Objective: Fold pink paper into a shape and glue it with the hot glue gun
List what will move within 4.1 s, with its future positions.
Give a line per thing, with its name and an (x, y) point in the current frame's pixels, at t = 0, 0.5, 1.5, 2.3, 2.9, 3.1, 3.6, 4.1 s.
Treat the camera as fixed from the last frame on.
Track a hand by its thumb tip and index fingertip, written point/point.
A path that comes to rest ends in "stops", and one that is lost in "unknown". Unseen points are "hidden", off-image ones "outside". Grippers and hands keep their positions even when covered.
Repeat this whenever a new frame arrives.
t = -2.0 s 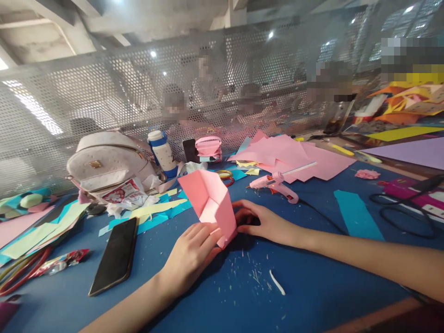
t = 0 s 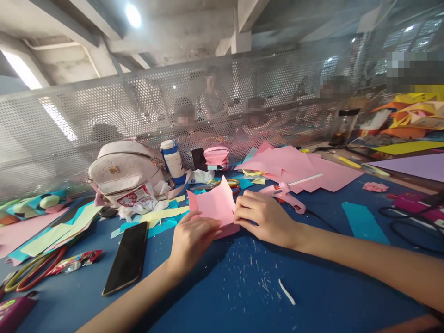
folded pink paper: (215, 208) (216, 210) (217, 211) (220, 213) (222, 219) stops
left hand: (220, 229)/(224, 226) (218, 229)/(219, 230) (220, 234)/(223, 235) (220, 257)/(225, 254) (224, 275)/(228, 255) (221, 273)/(226, 252) stops
right hand: (235, 219)/(240, 223) (229, 228)/(228, 228) (225, 232)/(224, 234) (240, 238)/(245, 248) (238, 258)/(228, 250) (239, 258)/(227, 249) (238, 258)/(226, 248) (240, 257)/(230, 247)

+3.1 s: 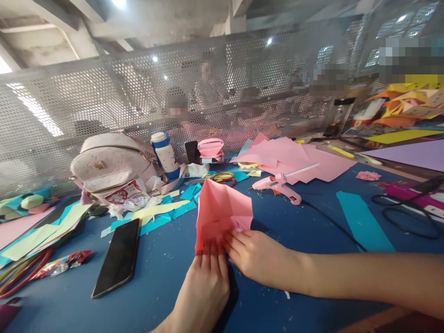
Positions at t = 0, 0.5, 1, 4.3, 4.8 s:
folded pink paper: (221, 215) (217, 214) (218, 214) (217, 214) (209, 220)
left hand: (216, 268)/(222, 246) (212, 265)/(221, 244) (213, 267)/(221, 244) (197, 212)/(208, 213) unknown
right hand: (235, 252)/(223, 244) (234, 252)/(222, 243) (236, 251)/(225, 241) (221, 265)/(221, 246) (222, 269)/(218, 253)

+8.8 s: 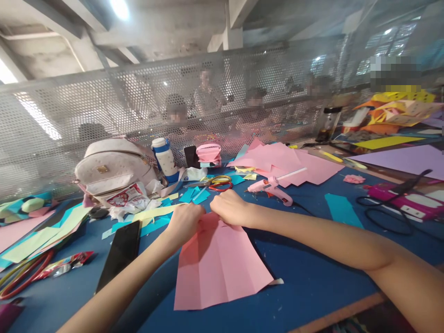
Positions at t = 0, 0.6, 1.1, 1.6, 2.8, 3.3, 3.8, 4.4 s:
folded pink paper: (218, 263) (219, 263) (220, 264) (219, 264) (226, 262) (217, 260) (218, 264) (226, 267)
left hand: (194, 219)/(198, 222) (198, 222)/(203, 225) (202, 226)/(211, 223) (197, 225)/(210, 229) (212, 245)/(218, 234) (196, 219)/(203, 217) (201, 218)/(205, 223) (193, 224)/(198, 223)
right hand: (226, 213)/(223, 213) (225, 211)/(220, 212) (227, 228)/(210, 209) (230, 228)/(213, 213) (223, 214)/(217, 217) (226, 217)/(219, 213) (223, 215)/(218, 214) (228, 212)/(225, 216)

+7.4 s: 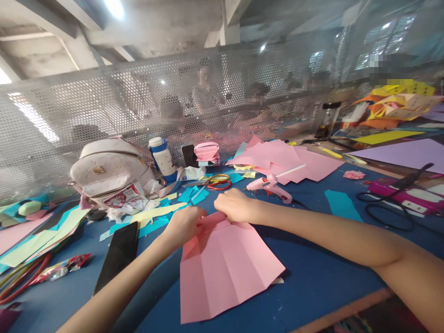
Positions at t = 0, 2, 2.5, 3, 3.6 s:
folded pink paper: (224, 266) (186, 220) (190, 223) (187, 173) (189, 172)
right hand: (232, 213)/(226, 213) (209, 193)/(200, 186) (210, 193)/(220, 199) (214, 180)/(206, 166) (212, 176)/(213, 163)

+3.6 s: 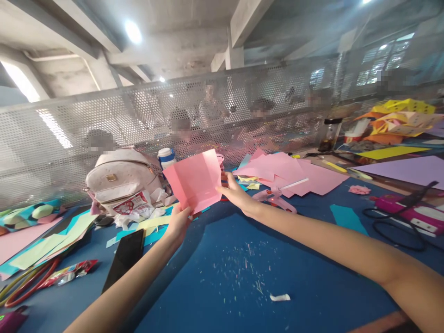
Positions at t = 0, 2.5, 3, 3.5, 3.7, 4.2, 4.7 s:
folded pink paper: (196, 182) (228, 257) (229, 258) (218, 261) (226, 259) (225, 265) (228, 259)
left hand: (197, 207)/(195, 202) (196, 230)/(218, 221) (198, 229)/(216, 223) (193, 223)/(208, 219) (196, 224)/(205, 223) (202, 241)/(210, 233) (213, 270)/(219, 270)
right hand: (217, 187)/(218, 175) (221, 242)/(220, 242) unknown

